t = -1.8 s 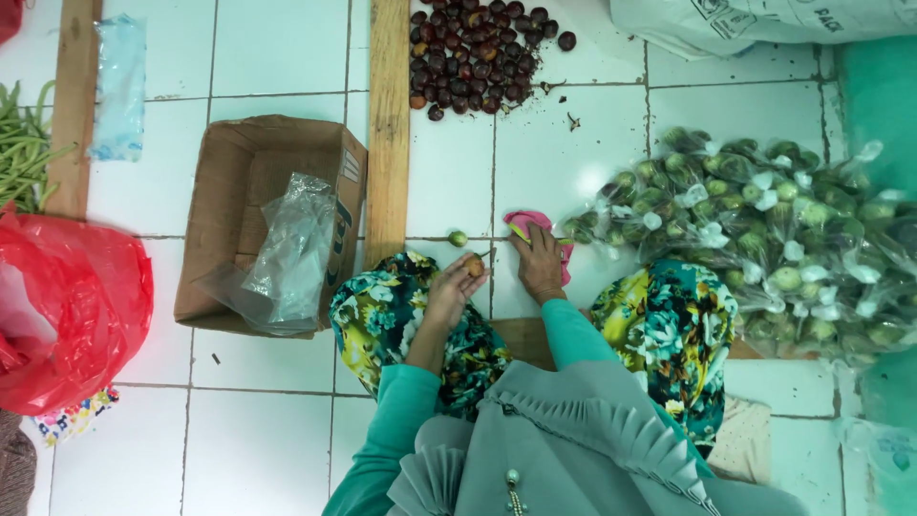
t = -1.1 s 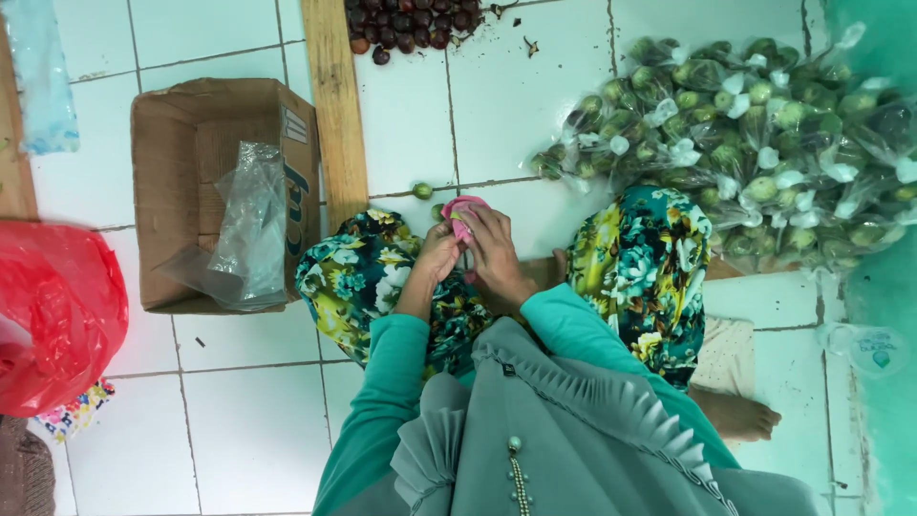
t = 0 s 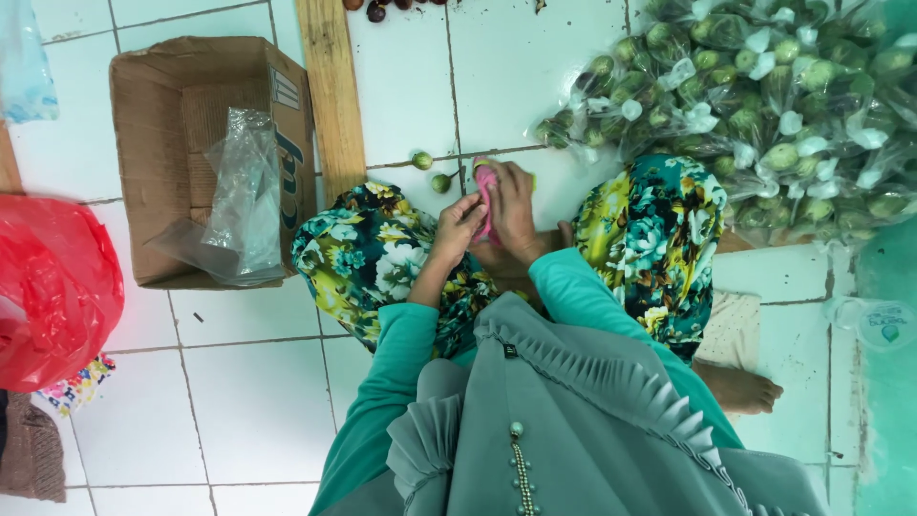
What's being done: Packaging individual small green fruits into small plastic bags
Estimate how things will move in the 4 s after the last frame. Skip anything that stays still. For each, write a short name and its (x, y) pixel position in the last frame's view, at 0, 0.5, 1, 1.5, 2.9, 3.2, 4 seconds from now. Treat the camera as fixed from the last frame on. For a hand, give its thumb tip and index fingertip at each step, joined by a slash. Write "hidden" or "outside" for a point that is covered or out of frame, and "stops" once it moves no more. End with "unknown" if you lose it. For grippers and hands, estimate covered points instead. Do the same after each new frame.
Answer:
right hand: (488, 183)/(492, 160) (487, 185)/(485, 164) (471, 208)/(470, 183) (512, 176)/(517, 154) (507, 180)/(511, 153) (491, 191)/(496, 164) (499, 176)/(497, 153)

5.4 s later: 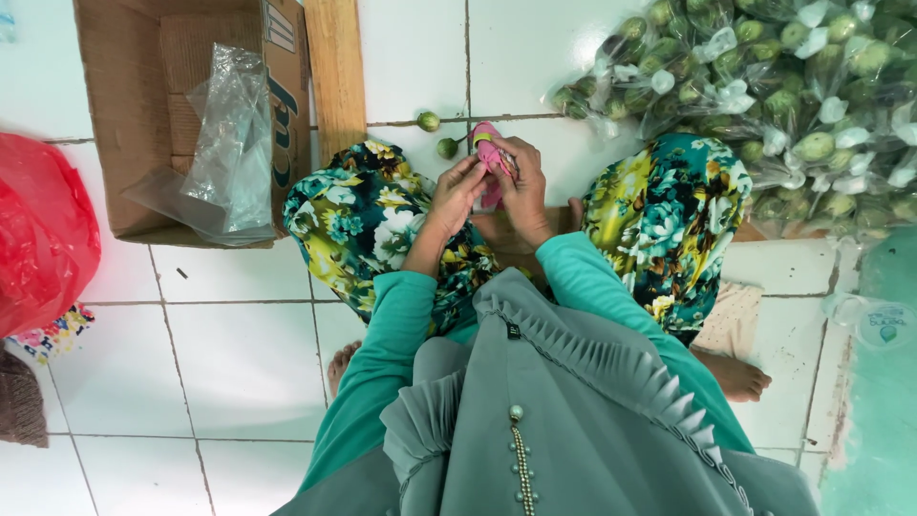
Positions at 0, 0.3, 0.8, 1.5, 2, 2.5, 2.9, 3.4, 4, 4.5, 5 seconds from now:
pink cloth: (489, 155) (516, 153) (514, 154) (555, 176) (536, 186) stops
round brown fruit: hidden (493, 161) (502, 166) (470, 168) (475, 165) (476, 163) (486, 163) (485, 170) (494, 161) hidden hidden
small clear plastic bag: hidden hidden hidden hidden hidden (212, 96) (238, 110) (248, 117) (317, 90) (461, 150) (471, 201)
left hand: (486, 163)/(490, 151) (487, 158)/(493, 146) (496, 165)/(501, 152) (436, 142)/(432, 123) (247, 114)/(225, 97) (236, 121)/(243, 123) (249, 115)/(269, 124) (261, 124)/(275, 125) (334, 112)/(320, 122) (452, 178)/(440, 166) (468, 193)/(462, 190)
right hand: (491, 162)/(495, 138) (522, 144)/(532, 119) (518, 152)/(522, 128) (462, 175)/(460, 153) (467, 170)/(463, 152) (473, 161)/(471, 147) (491, 156)/(486, 145) (490, 161)/(485, 150) (509, 142)/(493, 139) (505, 150)/(509, 144) (471, 205)/(480, 195)

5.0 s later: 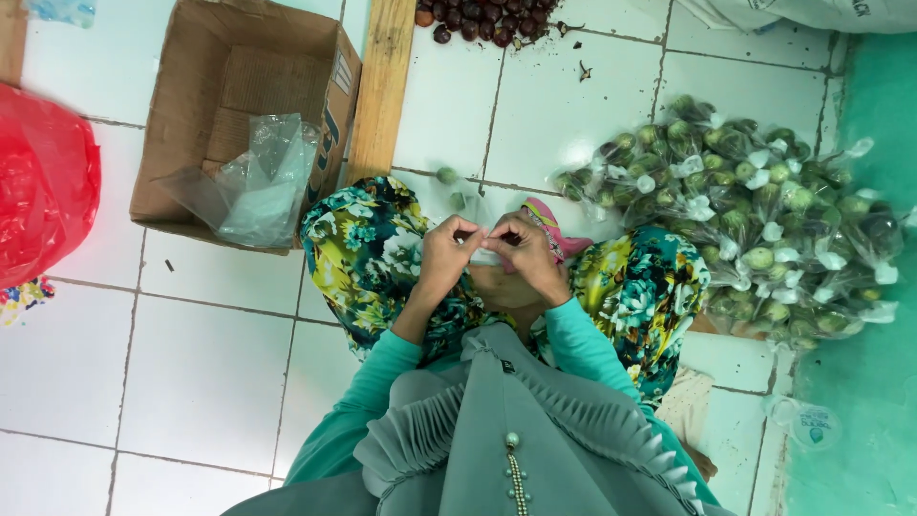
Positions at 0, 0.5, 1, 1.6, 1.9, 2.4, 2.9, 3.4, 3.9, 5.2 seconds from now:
small green fruit with stem: (446, 175) (446, 175) (446, 175) (446, 175) (446, 175) (446, 175) (462, 175) (485, 174) hidden hidden
small green fruit: (457, 201) (457, 201) (457, 201) (476, 199) (487, 198) (447, 201) hidden hidden hidden hidden
small clear plastic bag: (483, 241) (496, 229) (487, 237) (446, 205) (449, 206) (447, 204) (435, 204) (446, 208) (460, 215) (490, 216)
left hand: (483, 233)/(477, 230) (484, 235)/(481, 231) (483, 240)/(486, 225) (424, 209)/(431, 204) (428, 206)/(438, 186) (435, 206)/(437, 176) (419, 215)/(419, 185) (433, 217)/(435, 188) (444, 218)/(447, 189) (501, 246)/(500, 226)
right hand: (483, 244)/(492, 237) (545, 220)/(535, 201) (506, 241)/(499, 214) (460, 217)/(455, 210) (481, 210)/(493, 180) (466, 197)/(449, 181) (442, 196)/(430, 183) (477, 189)/(494, 173) (493, 219)/(472, 198) (478, 227)/(484, 225)

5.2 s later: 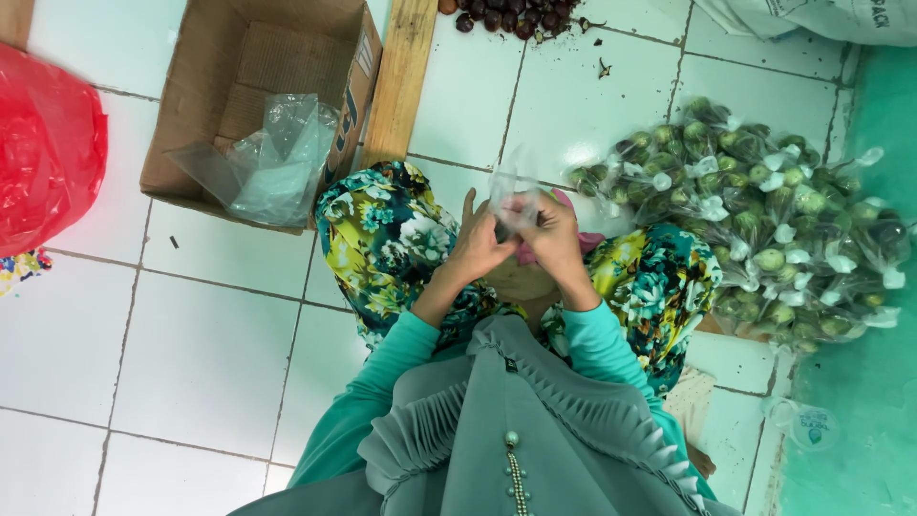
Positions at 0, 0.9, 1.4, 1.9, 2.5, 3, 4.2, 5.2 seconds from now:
small clear plastic bag: (512, 201) (536, 228) (538, 223) (540, 227) (543, 232) (514, 244) (504, 225) (499, 231)
left hand: (518, 233)/(518, 213) (518, 259)/(517, 268) (522, 257)/(516, 276) (520, 260)/(510, 276) (524, 257)/(511, 273) (512, 255)/(496, 262) (500, 214)/(512, 202) (499, 225)/(494, 221)
right hand: (501, 210)/(507, 208) (564, 194)/(570, 189) (528, 234)/(531, 209) (564, 211)/(571, 174) (567, 204)/(567, 199) (523, 252)/(513, 234) (518, 213)/(510, 213) (502, 225)/(499, 218)

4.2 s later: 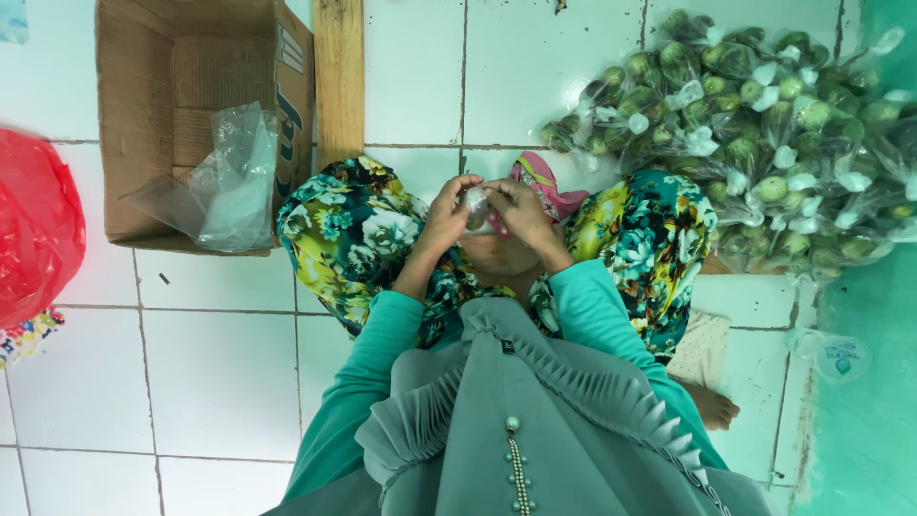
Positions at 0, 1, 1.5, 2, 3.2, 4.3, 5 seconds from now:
small clear plastic bag: (476, 205) (472, 212) (464, 212) (470, 212) (477, 210) (475, 206) (605, 137)
left hand: (470, 194)/(480, 178) (470, 207)/(463, 203) (463, 197)/(463, 201) (463, 197)/(468, 198) (476, 193)/(477, 192) (473, 194)/(474, 188) (599, 154)/(618, 121)
right hand: (488, 190)/(480, 191) (476, 204)/(471, 198) (473, 208)/(463, 180) (480, 201)/(485, 162) (486, 202)/(490, 169) (478, 194)/(481, 185) (618, 124)/(618, 107)

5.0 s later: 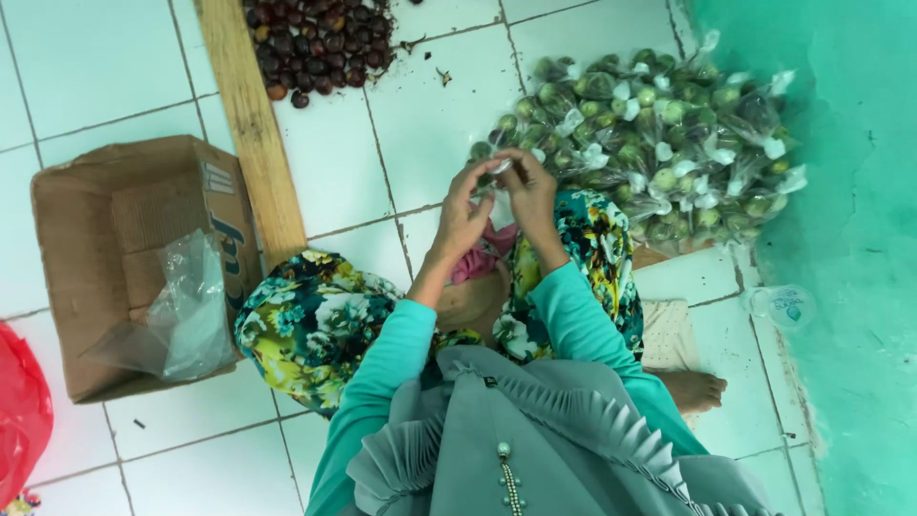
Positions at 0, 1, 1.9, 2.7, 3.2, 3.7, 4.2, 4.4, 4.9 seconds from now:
pink cloth: (481, 255) (466, 239) (432, 212) (432, 200) (431, 209) (370, 244) (370, 252) (366, 247) (387, 251)
left hand: (494, 194)/(498, 164) (465, 238)/(461, 226) (379, 197)/(378, 187) (347, 61)/(339, 44) (372, 186)/(377, 177) (385, 231)/(385, 223) (390, 234)/(394, 224) stops
right hand: (502, 165)/(496, 152) (479, 244)/(467, 222) (407, 215)/(404, 193) (406, 217)/(406, 195) (406, 221)/(403, 196) (382, 231)/(382, 206) (385, 237)/(383, 214) (376, 249)/(372, 225) (403, 225)/(409, 200)

